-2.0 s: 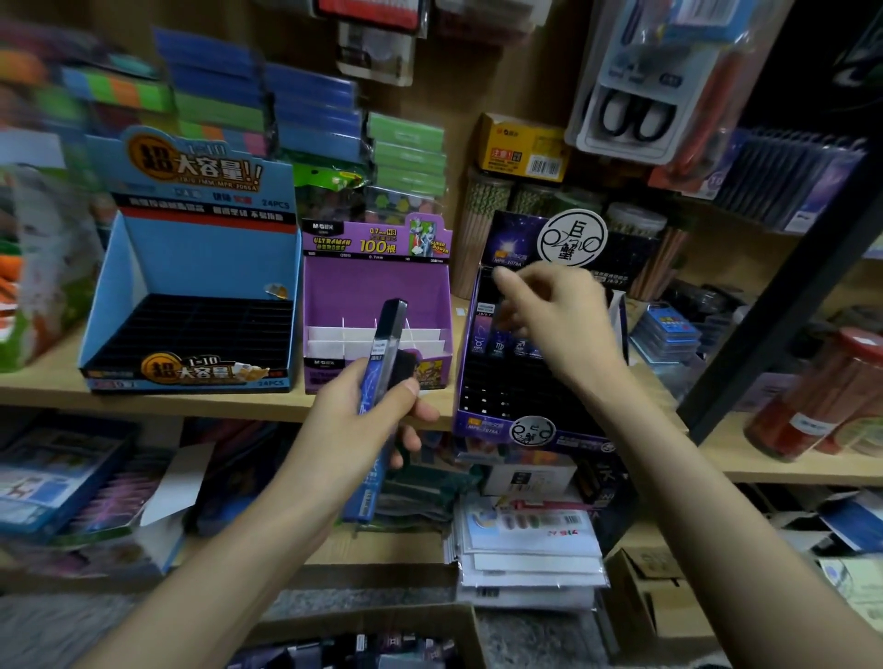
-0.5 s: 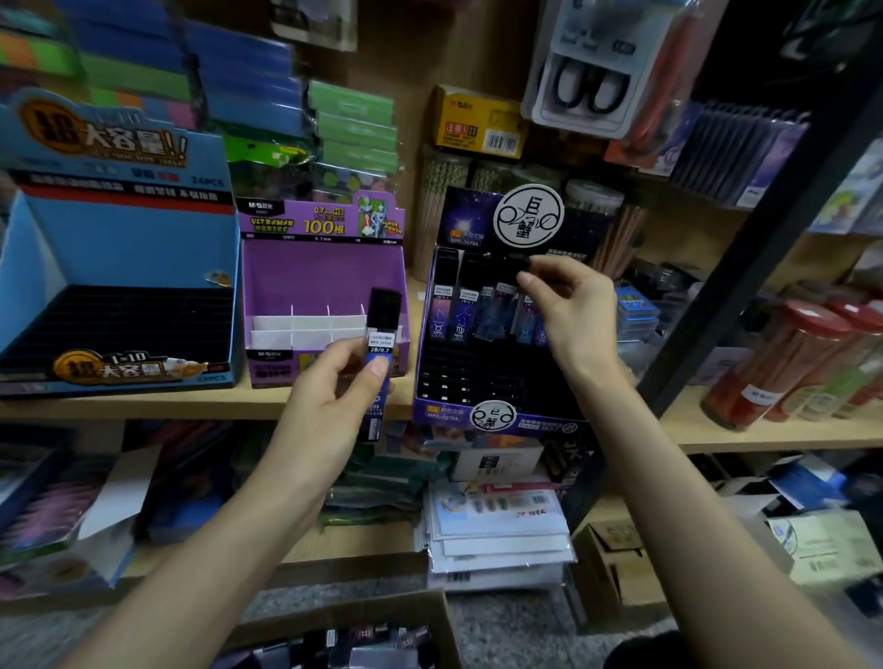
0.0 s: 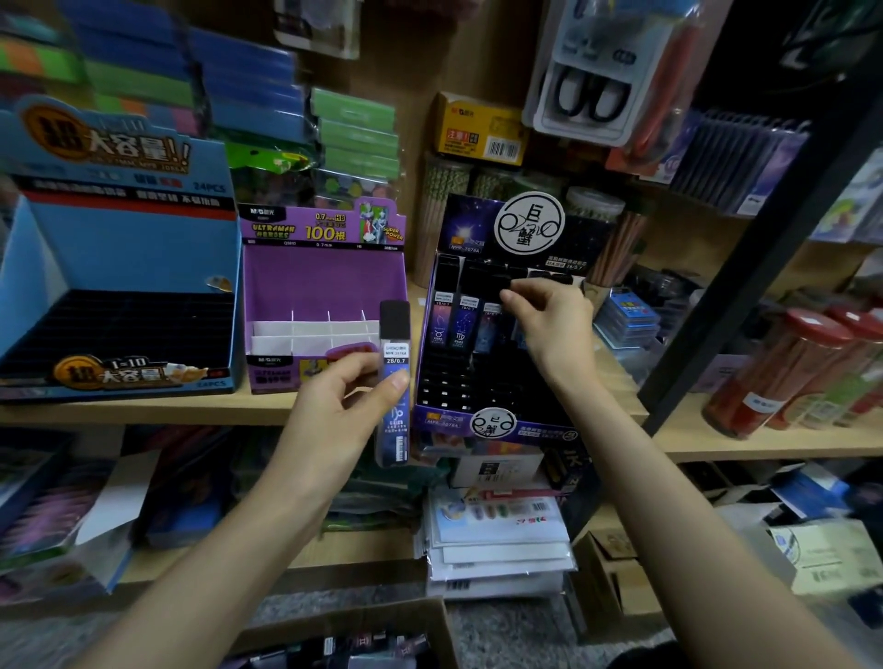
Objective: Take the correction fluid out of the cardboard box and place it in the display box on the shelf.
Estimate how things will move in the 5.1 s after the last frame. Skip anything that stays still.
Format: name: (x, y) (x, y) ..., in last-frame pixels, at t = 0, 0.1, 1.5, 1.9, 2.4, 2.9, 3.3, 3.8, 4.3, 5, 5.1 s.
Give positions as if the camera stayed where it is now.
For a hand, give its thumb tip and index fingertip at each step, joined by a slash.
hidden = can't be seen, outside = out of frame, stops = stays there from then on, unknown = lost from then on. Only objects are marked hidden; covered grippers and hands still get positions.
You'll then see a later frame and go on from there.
left hand: (405, 371)/(408, 354) (410, 373)/(413, 355) (481, 295)/(502, 251) (494, 293)/(505, 253) (392, 432)/(400, 417) outside outside outside outside outside outside
right hand: (505, 286)/(508, 280) (503, 288)/(502, 296) (522, 294)/(530, 298) (513, 303)/(516, 307) (498, 397)/(502, 392) outside outside outside outside outside outside

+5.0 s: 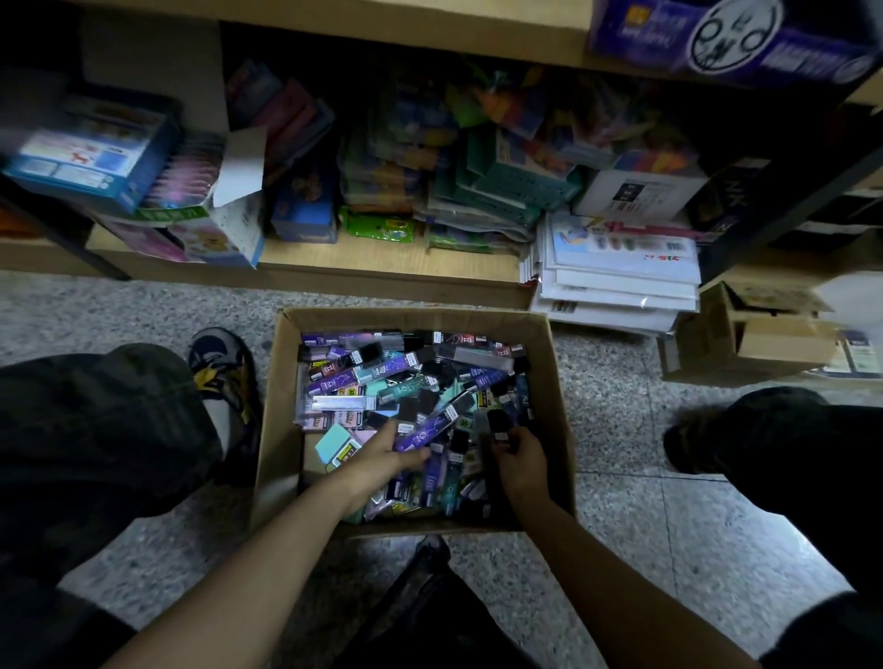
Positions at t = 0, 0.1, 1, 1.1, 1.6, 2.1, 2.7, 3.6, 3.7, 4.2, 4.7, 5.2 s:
pink-purple lead refill case: (499, 435) (505, 424) (660, 221) (711, 166) outside outside outside outside outside outside stops
purple lead refill case with black cap: (430, 426) (439, 414) (565, 196) (598, 154) outside outside outside outside outside outside outside outside
left hand: (433, 443)/(396, 413) (440, 441)/(401, 412) (583, 298)/(583, 242) (642, 239)/(598, 211) outside outside outside outside outside outside outside outside
right hand: (497, 449)/(496, 438) (498, 437)/(499, 430) (604, 170)/(603, 167) (644, 114)/(656, 112) outside outside outside outside outside outside outside outside

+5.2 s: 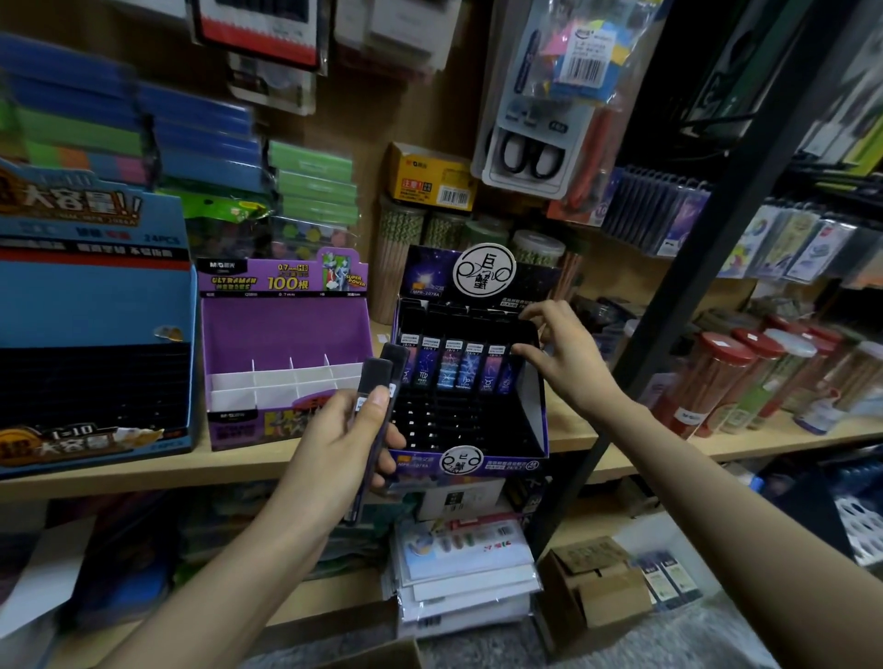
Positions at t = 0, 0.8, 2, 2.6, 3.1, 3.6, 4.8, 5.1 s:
indigo lead refill case with black cap: (390, 379) (377, 395) (407, 355) (404, 362) stops
violet lead refill case with black cap: (366, 428) (347, 401) (334, 398) (444, 343) (431, 356) (426, 366) stops
left hand: (381, 386)/(394, 409) (340, 382)/(357, 397) (326, 385)/(347, 384) (404, 437)/(382, 396) (410, 447)/(387, 393) (384, 457)/(379, 429) outside outside
right hand: (514, 347)/(519, 318) (402, 346)/(398, 352) (414, 317)/(423, 316) (466, 312)/(467, 316) (441, 330)/(439, 331) (439, 341)/(449, 344) outside outside

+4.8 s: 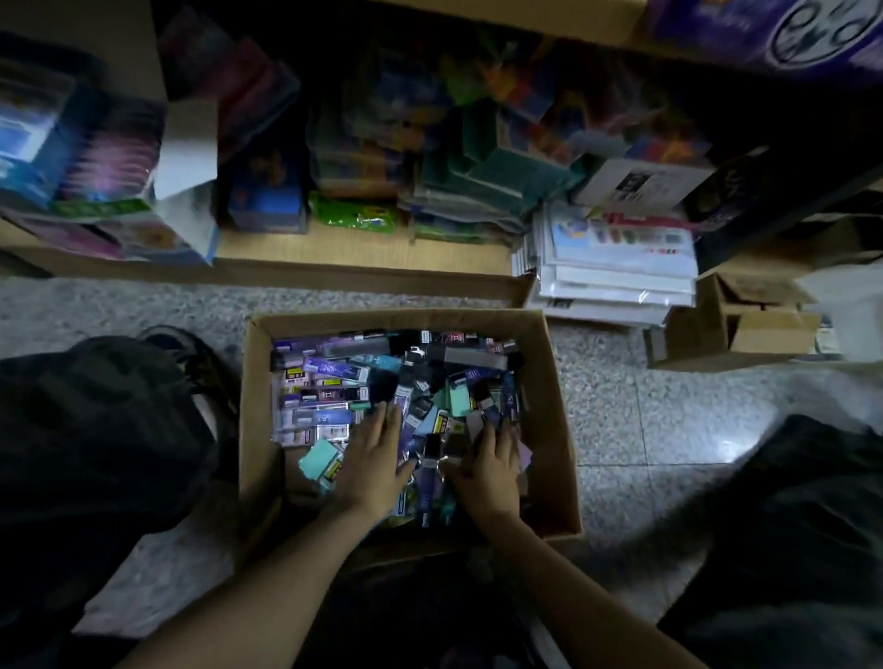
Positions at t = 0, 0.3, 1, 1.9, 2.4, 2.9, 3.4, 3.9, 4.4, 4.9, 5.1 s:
turquoise lead refill case: hidden hidden (498, 434) (507, 429) (589, 364) (677, 293) outside outside outside outside outside
blue constellation lead refill case: hidden hidden hidden hidden (571, 320) (598, 238) outside outside outside outside outside
green lead refill case with black cap: hidden hidden hidden (428, 405) (491, 301) (532, 111) outside outside hidden hidden hidden
green lead refill case with black cap: hidden hidden hidden (455, 454) (500, 357) (562, 203) outside outside outside outside outside
purple constellation lead refill case: (406, 414) (406, 414) (404, 410) (411, 411) (477, 336) (512, 179) outside outside outside outside outside
left hand: (416, 453)/(393, 398) (416, 428)/(388, 416) (423, 433)/(396, 427) (441, 425)/(429, 419) (506, 355)/(494, 331) (589, 206)/(602, 190) outside outside outside outside outside
right hand: (444, 457)/(492, 417) (455, 445)/(508, 435) (473, 445)/(496, 434) (465, 433)/(469, 445) (551, 332)/(558, 338) (575, 269)/(606, 248) outside outside outside outside outside

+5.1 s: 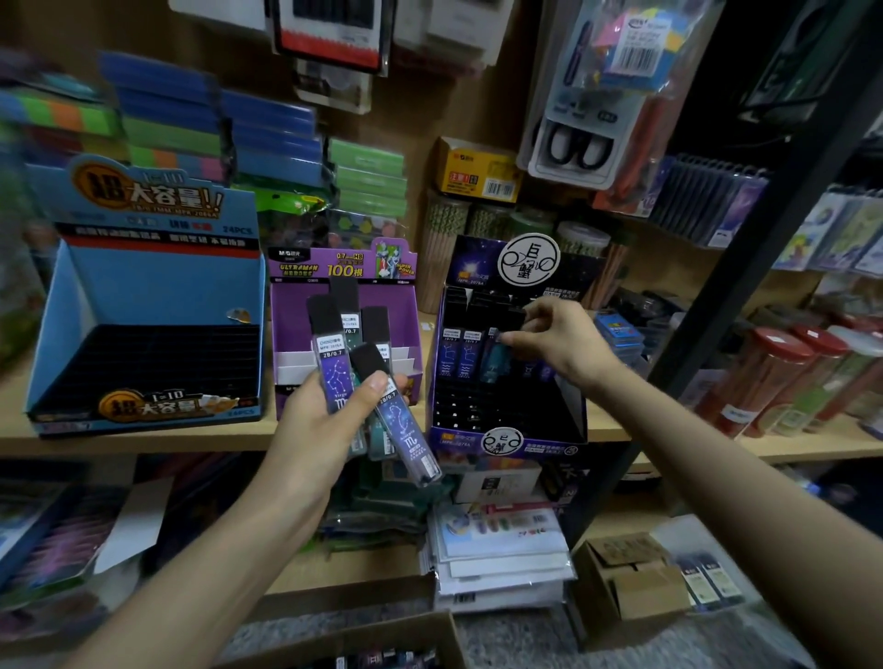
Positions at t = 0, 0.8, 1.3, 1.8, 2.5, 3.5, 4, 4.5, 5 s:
blue constellation lead refill case: (396, 415) (423, 439) (489, 384) (525, 346) hidden (513, 358) stops
green lead refill case with black cap: (350, 331) (386, 346) (412, 361) (409, 357) (409, 357) (546, 354) (537, 361) stops
green lead refill case with black cap: (378, 356) (407, 404) (422, 417) (419, 409) (423, 410) (451, 379) (458, 379) (495, 380) (568, 343)
purple constellation lead refill case: (334, 366) (364, 378) (387, 385) (383, 384) (387, 383) (407, 388) (413, 389) (423, 397) (434, 398)
left hand: (380, 375)/(388, 360) (417, 399)/(419, 375) (433, 417)/(435, 386) (426, 407)/(429, 380) (429, 407)/(431, 378) (448, 403)/(454, 383) (454, 403)/(462, 386) (467, 413)/(472, 409) (436, 384)/(455, 401)
right hand: (502, 340)/(513, 331) (408, 380)/(407, 386) (508, 340)/(513, 335) (537, 319)/(543, 311) (496, 340)/(494, 353) (557, 327)/(559, 317) (547, 335)/(564, 321) (515, 356)/(511, 369) (583, 314)/(588, 302)

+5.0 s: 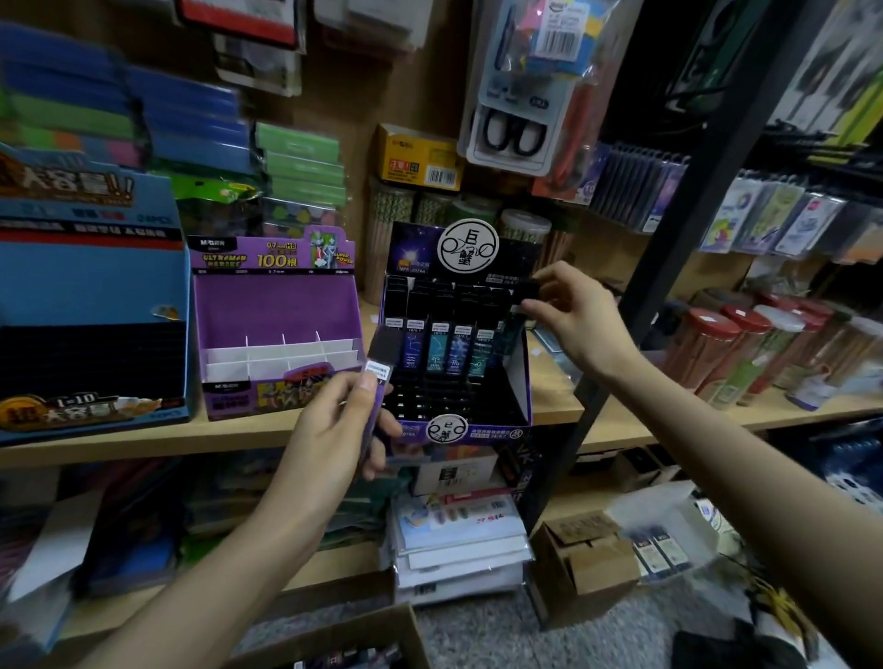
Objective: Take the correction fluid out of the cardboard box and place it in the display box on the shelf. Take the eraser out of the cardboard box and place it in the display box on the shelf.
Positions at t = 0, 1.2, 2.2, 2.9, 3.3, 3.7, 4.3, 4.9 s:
green lead refill case with black cap: (509, 328) hidden hidden (500, 352) (500, 352) hidden hidden hidden
purple constellation lead refill case: (375, 389) (390, 377) (401, 343) (394, 339) (394, 339) hidden hidden hidden
left hand: (369, 374)/(391, 390) (386, 370)/(412, 376) (299, 421)/(297, 355) outside/(205, 663) outside outside outside outside
right hand: (522, 298)/(525, 287) (407, 340)/(398, 351) (404, 316)/(406, 306) (371, 605)/(377, 603) outside outside outside outside

